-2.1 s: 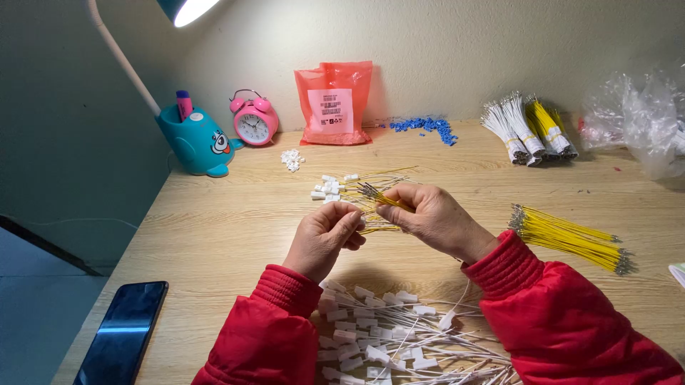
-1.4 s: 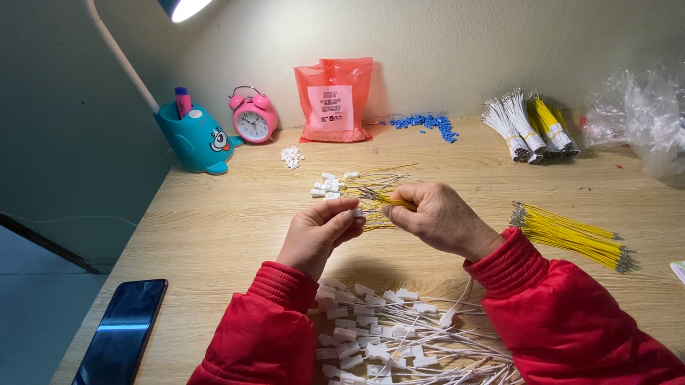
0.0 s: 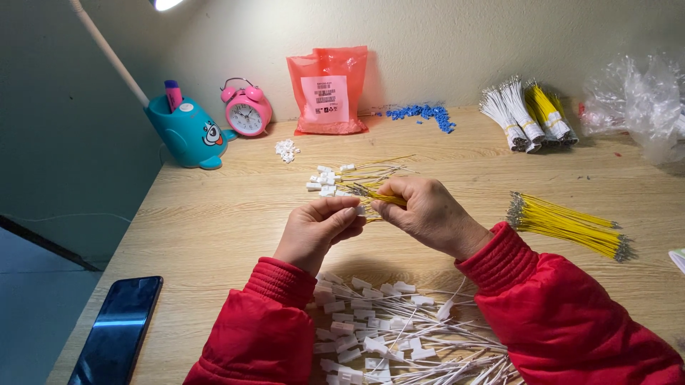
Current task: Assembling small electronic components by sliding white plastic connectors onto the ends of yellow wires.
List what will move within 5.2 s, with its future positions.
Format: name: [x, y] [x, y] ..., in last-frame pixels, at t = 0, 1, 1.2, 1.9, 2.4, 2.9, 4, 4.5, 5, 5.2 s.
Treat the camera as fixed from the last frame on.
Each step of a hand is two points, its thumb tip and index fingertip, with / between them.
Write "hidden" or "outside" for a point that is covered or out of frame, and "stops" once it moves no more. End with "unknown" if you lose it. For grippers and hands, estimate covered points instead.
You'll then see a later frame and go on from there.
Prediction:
bunch of yellow wires: [381, 197] [439, 124] [447, 116] [414, 140] [384, 180] [373, 196] [389, 188] [385, 189] [372, 198] [370, 198]
white connector with wire: [360, 211] [340, 227] [354, 226] [354, 226] hidden hidden hidden hidden hidden hidden
white connector with wire: [444, 310] [444, 310] [444, 310] [394, 246] [362, 205] [362, 214] [357, 205] stops
left hand: [355, 213]/[357, 201] [340, 211]/[334, 191] [396, 252]/[398, 231] [442, 313]/[446, 303] [360, 201]/[360, 187] [362, 204]/[364, 204] [352, 200]/[358, 200] stops
right hand: [381, 207]/[377, 206] [431, 141]/[420, 145] [439, 130]/[429, 134] [410, 156]/[425, 174] [387, 191]/[384, 199] [381, 210]/[378, 215] [390, 201]/[387, 203] [388, 202]/[383, 200] [377, 207]/[374, 204] [375, 208]/[373, 205]

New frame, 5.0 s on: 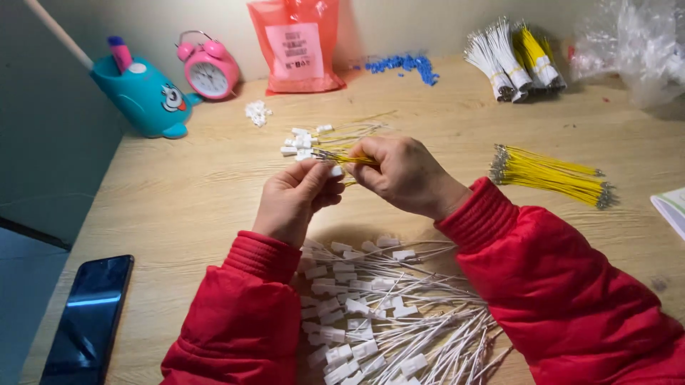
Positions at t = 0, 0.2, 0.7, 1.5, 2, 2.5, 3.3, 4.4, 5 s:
bunch of yellow wires: [349, 158] [346, 158] [394, 87] [366, 141] [369, 152] [373, 146] [372, 142] [397, 93] [415, 69]
white connector with wire: [387, 242] [387, 242] [387, 242] [365, 203] [340, 177] [333, 167] [331, 165] [309, 165] hidden
left hand: [330, 164]/[333, 166] [329, 166]/[332, 164] [356, 201]/[354, 176] [374, 204]/[367, 175] [339, 168]/[340, 160] [327, 164]/[325, 152] [324, 164]/[322, 151] [308, 161]/[302, 153] [401, 239]/[406, 231]
right hand: [354, 167]/[352, 165] [352, 169]/[350, 166] [387, 108]/[383, 109] [370, 153]/[365, 156] [356, 167]/[355, 167] [367, 165]/[363, 164] [370, 163]/[364, 160] [378, 103]/[369, 111] [410, 81]/[405, 96]

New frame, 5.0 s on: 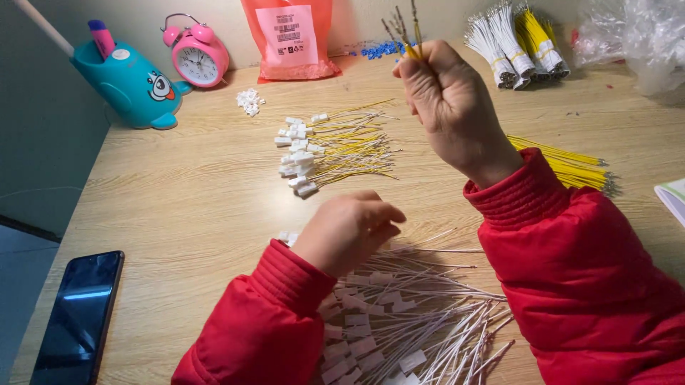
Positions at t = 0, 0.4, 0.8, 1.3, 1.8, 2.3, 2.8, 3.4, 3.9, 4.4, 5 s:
bunch of yellow wires: [412, 51] [394, 67] [379, 86] [350, 142] [350, 139] [364, 130] [359, 134] [345, 147] [428, 39] [374, 89] [353, 134]
white connector with wire: hidden hidden hidden [326, 173] [336, 160] [328, 157] [324, 156] [330, 162] [289, 167] hidden hidden
white connector with wire: hidden hidden hidden hidden [361, 241] [361, 241] [361, 241] [361, 241] [361, 241] [370, 242] [341, 162]
left hand: [398, 230]/[403, 222] [408, 253]/[412, 252] [408, 252]/[411, 248] [330, 155]/[330, 145] [332, 154]/[333, 148] [320, 147]/[326, 151] [313, 144]/[322, 150] [322, 149]/[326, 158] [280, 148]/[282, 152] [381, 244]/[378, 235] [335, 159]/[337, 145]
right hand: [407, 64]/[401, 81] [391, 82]/[390, 97] [376, 105]/[368, 109] [357, 154]/[353, 161] [359, 155]/[355, 161] [366, 148]/[362, 151] [361, 153]/[363, 155] [351, 165]/[349, 167] [420, 54]/[412, 57] [379, 95]/[381, 109] [367, 145]/[369, 158]

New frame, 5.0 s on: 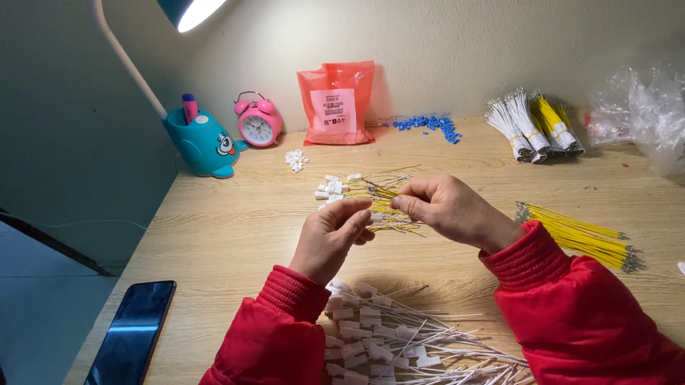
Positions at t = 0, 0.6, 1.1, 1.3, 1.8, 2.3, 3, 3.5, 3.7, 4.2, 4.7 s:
bunch of yellow wires: [387, 194] [395, 197] [401, 188] [401, 189] [390, 199] [381, 192] [410, 159] [371, 236] [366, 244] [353, 196] [381, 210]
white connector with wire: [376, 217] [373, 217] [362, 204] [362, 204] [368, 210] [365, 211] [364, 254] [364, 254] [367, 257] [345, 208] hidden
left hand: [370, 214]/[372, 202] [371, 215]/[371, 209] [355, 208]/[357, 194] [356, 209]/[358, 195] [362, 214]/[364, 202] [360, 215]/[361, 201] [345, 279]/[345, 254] [339, 309]/[342, 295] stops
right hand: [399, 203]/[400, 215] [390, 211]/[386, 210] [395, 204]/[391, 201] [395, 206]/[390, 202] [389, 212]/[382, 208] [383, 201]/[378, 204] [412, 167]/[411, 173] [380, 247]/[368, 245] [377, 248]/[366, 242] [358, 207]/[356, 192] [387, 218]/[380, 215]

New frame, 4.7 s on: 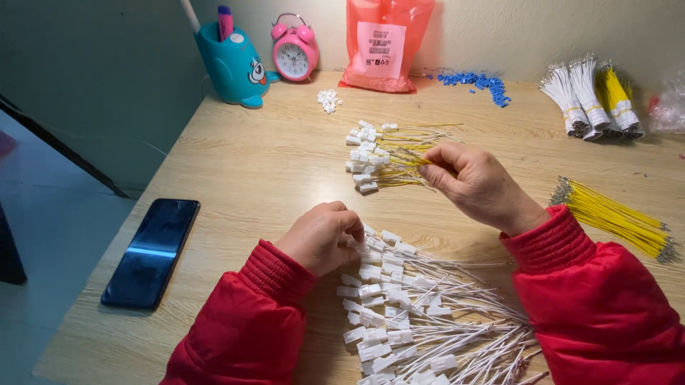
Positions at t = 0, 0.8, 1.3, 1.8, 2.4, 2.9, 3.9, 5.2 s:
bunch of yellow wires: [418, 160] [406, 167] [418, 169] [423, 168] [417, 171] [418, 168] [408, 176] [428, 150]
white connector with wire: [362, 246] [387, 179] [388, 181] [383, 177] [387, 181] [383, 178] [392, 185] hidden
left hand: [356, 254]/[357, 240] [397, 179]/[395, 176] [390, 174]/[393, 176] [378, 168]/[385, 164] [382, 170]/[384, 169] [379, 166]/[381, 168] [391, 175]/[389, 176] [393, 221]/[398, 213]
right hand: [423, 169]/[416, 166] [414, 181]/[407, 181] [406, 182]/[398, 176] [418, 180]/[414, 182] [416, 183]/[418, 184] [419, 182]/[420, 181] [407, 185]/[409, 185] [430, 162]/[424, 163]

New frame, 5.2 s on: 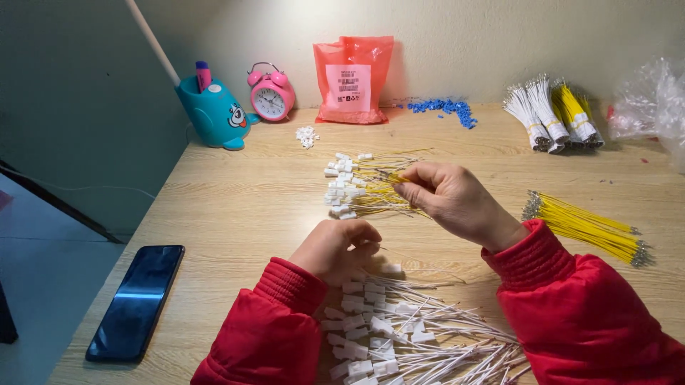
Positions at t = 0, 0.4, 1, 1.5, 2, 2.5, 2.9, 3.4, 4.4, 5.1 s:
bunch of yellow wires: [395, 179] [382, 196] [399, 189] [393, 190] [388, 193] [381, 199] [386, 176] [391, 170] [396, 193] [394, 192]
white connector with wire: [355, 246] [362, 208] [364, 208] [364, 209] [364, 209] [370, 213] [357, 196] hidden hidden hidden
white connector with wire: [392, 267] [392, 267] [392, 267] [392, 267] [392, 267] [392, 267] [392, 267] [392, 267] [358, 205] [361, 204]
left hand: [373, 249]/[378, 240] [362, 204]/[364, 199] [361, 203]/[362, 202] [357, 203]/[362, 200] [358, 203]/[363, 201] [363, 207]/[367, 205] [355, 194]/[357, 188] [390, 255]/[388, 228] [355, 206]/[356, 194] [356, 206]/[357, 195]
right hand: [398, 190]/[393, 192] [390, 206]/[384, 208] [393, 205]/[389, 204] [392, 204]/[393, 203] [388, 207]/[390, 208] [386, 211]/[386, 214] [393, 185]/[388, 193] [399, 175]/[396, 177] [392, 207]/[387, 209] [392, 206]/[391, 205]

